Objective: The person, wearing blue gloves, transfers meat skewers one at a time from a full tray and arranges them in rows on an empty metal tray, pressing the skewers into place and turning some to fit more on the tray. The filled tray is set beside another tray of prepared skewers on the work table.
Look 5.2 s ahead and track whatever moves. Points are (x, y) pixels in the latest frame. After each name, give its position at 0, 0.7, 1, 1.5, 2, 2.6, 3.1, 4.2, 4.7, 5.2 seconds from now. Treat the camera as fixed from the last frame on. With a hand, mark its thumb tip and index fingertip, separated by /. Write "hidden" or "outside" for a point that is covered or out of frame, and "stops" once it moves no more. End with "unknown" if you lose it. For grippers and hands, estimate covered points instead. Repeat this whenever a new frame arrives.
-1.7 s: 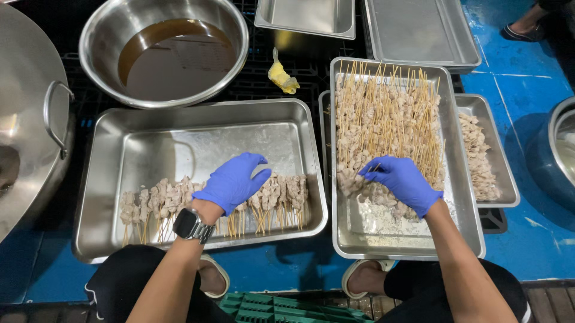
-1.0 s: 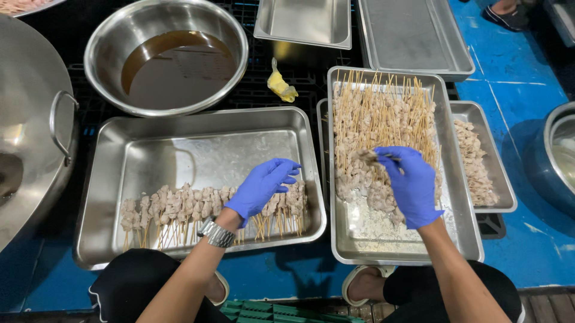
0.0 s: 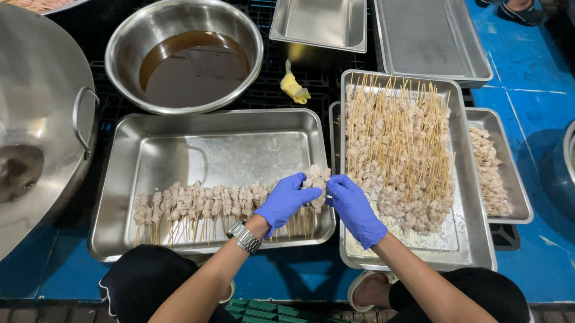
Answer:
small bunch of meat skewers: (315, 183) (320, 180) (324, 180) (326, 180) (331, 185) (332, 189) (288, 198) hidden hidden hidden
bunch of meat skewers: (290, 201) (290, 201) (290, 201) (290, 201) (290, 201) (290, 201) (290, 201) (265, 194) (261, 194) (260, 187)
left hand: (319, 192)/(319, 183) (321, 192)/(310, 168) (325, 194)/(319, 172) (320, 190)/(314, 178) (323, 191)/(318, 184) (318, 185)/(317, 174) (282, 196)/(276, 201) (293, 202)/(297, 210) (300, 198)/(302, 214) (268, 187)/(259, 189)
right hand: (330, 183)/(327, 181) (324, 188)/(324, 182) (326, 188)/(328, 178) (326, 187)/(332, 181) (327, 185)/(325, 182) (339, 170)/(330, 181) (293, 201)/(314, 176) (281, 192)/(312, 176) (287, 180)/(311, 168) (292, 171)/(306, 159)

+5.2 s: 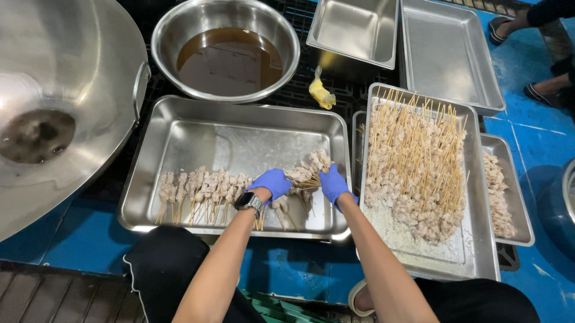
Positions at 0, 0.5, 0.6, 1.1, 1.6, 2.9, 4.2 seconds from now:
bunch of meat skewers: (308, 171) (309, 159) (309, 158) (320, 134) (324, 130) stops
left hand: (293, 181)/(282, 182) (311, 184)/(295, 150) (310, 176)/(295, 142) (326, 141)/(315, 112) (319, 129)/(314, 112) (320, 131)/(316, 132) (314, 131)/(298, 117)
right hand: (317, 169)/(329, 159) (314, 156)/(318, 156) (310, 164)/(317, 163) (327, 133)/(334, 136) (325, 106)/(334, 93) (339, 128)/(340, 130) (337, 119)/(346, 108)

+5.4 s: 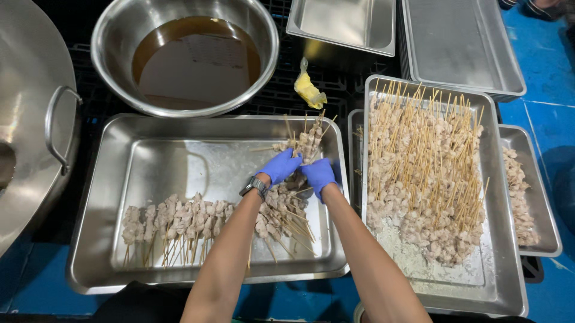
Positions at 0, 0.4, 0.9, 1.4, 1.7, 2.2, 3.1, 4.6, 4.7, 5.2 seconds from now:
left hand: (306, 155)/(301, 152) (306, 152)/(311, 151) (211, 134)/(221, 138) (215, 135)/(227, 139) (220, 140)/(217, 142) (235, 145)/(225, 152) (267, 151)/(266, 147) (304, 129)/(297, 121) (305, 129)/(298, 122) (302, 126)/(298, 116)
right hand: (294, 162)/(297, 165) (303, 158)/(304, 148) (300, 179)/(309, 182) (287, 155)/(291, 153) (255, 144)/(254, 144) (254, 145)/(251, 142) (267, 148)/(269, 141) (305, 120)/(309, 108) (311, 119)/(317, 104) (300, 151)/(307, 149)

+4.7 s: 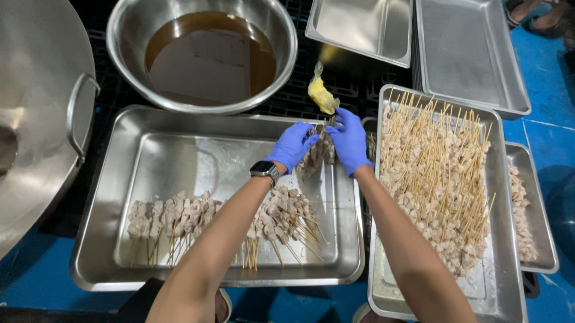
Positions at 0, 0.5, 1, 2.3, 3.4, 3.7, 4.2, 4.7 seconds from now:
bunch of meat skewers: (285, 213) (285, 213) (285, 213) (285, 213) (285, 213) (285, 213) (285, 213) (302, 221)
left hand: (322, 133)/(314, 126) (319, 130)/(315, 120) (309, 143)/(297, 133) (311, 145)/(302, 135) (312, 150)/(310, 140) (316, 158)/(309, 143) (314, 153)/(299, 145) (281, 234)/(307, 191)
right hand: (328, 124)/(335, 110) (313, 154)/(319, 153) (323, 147)/(330, 141) (316, 157)/(328, 155) (315, 176)/(320, 187) (315, 169)/(325, 172) (322, 167)/(337, 154) (302, 232)/(311, 226)

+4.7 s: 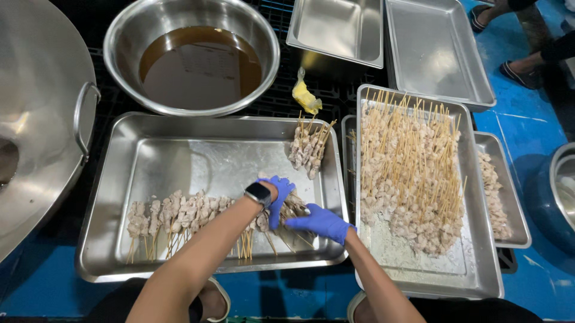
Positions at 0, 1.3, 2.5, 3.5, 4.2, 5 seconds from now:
bunch of meat skewers: (289, 208) (289, 209) (278, 174) (300, 157) (309, 174) (306, 159)
left hand: (272, 226)/(295, 185) (279, 232)/(298, 186) (292, 186)/(289, 163) (299, 123)/(299, 137) (329, 155)/(324, 152) (297, 145)/(279, 135)
right hand: (291, 221)/(300, 217) (289, 222)/(298, 218) (283, 182)/(279, 167) (322, 167)/(319, 164) (293, 197)/(325, 166) (304, 167)/(325, 159)

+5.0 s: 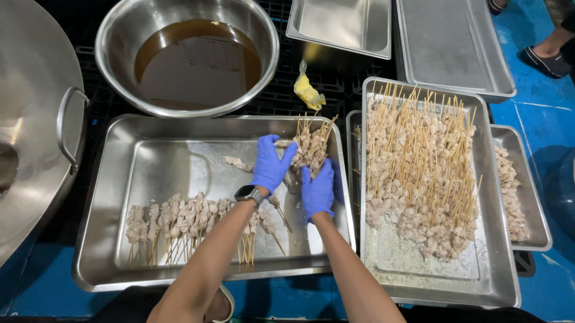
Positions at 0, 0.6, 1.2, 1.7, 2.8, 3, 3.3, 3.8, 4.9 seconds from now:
left hand: (296, 145)/(277, 134) (296, 154)/(290, 156) (307, 173)/(303, 165) (333, 148)/(337, 140) (307, 174)/(299, 166) (308, 175)/(309, 158) (309, 171)/(303, 161) (300, 164)/(298, 158) (288, 121)/(284, 119)
right hand: (305, 167)/(327, 158) (309, 182)/(320, 174) (313, 184)/(322, 173) (323, 175)/(330, 161) (306, 187)/(317, 180) (311, 180)/(320, 175) (316, 175)/(326, 172) (305, 187)/(315, 181) (287, 174)/(290, 167)

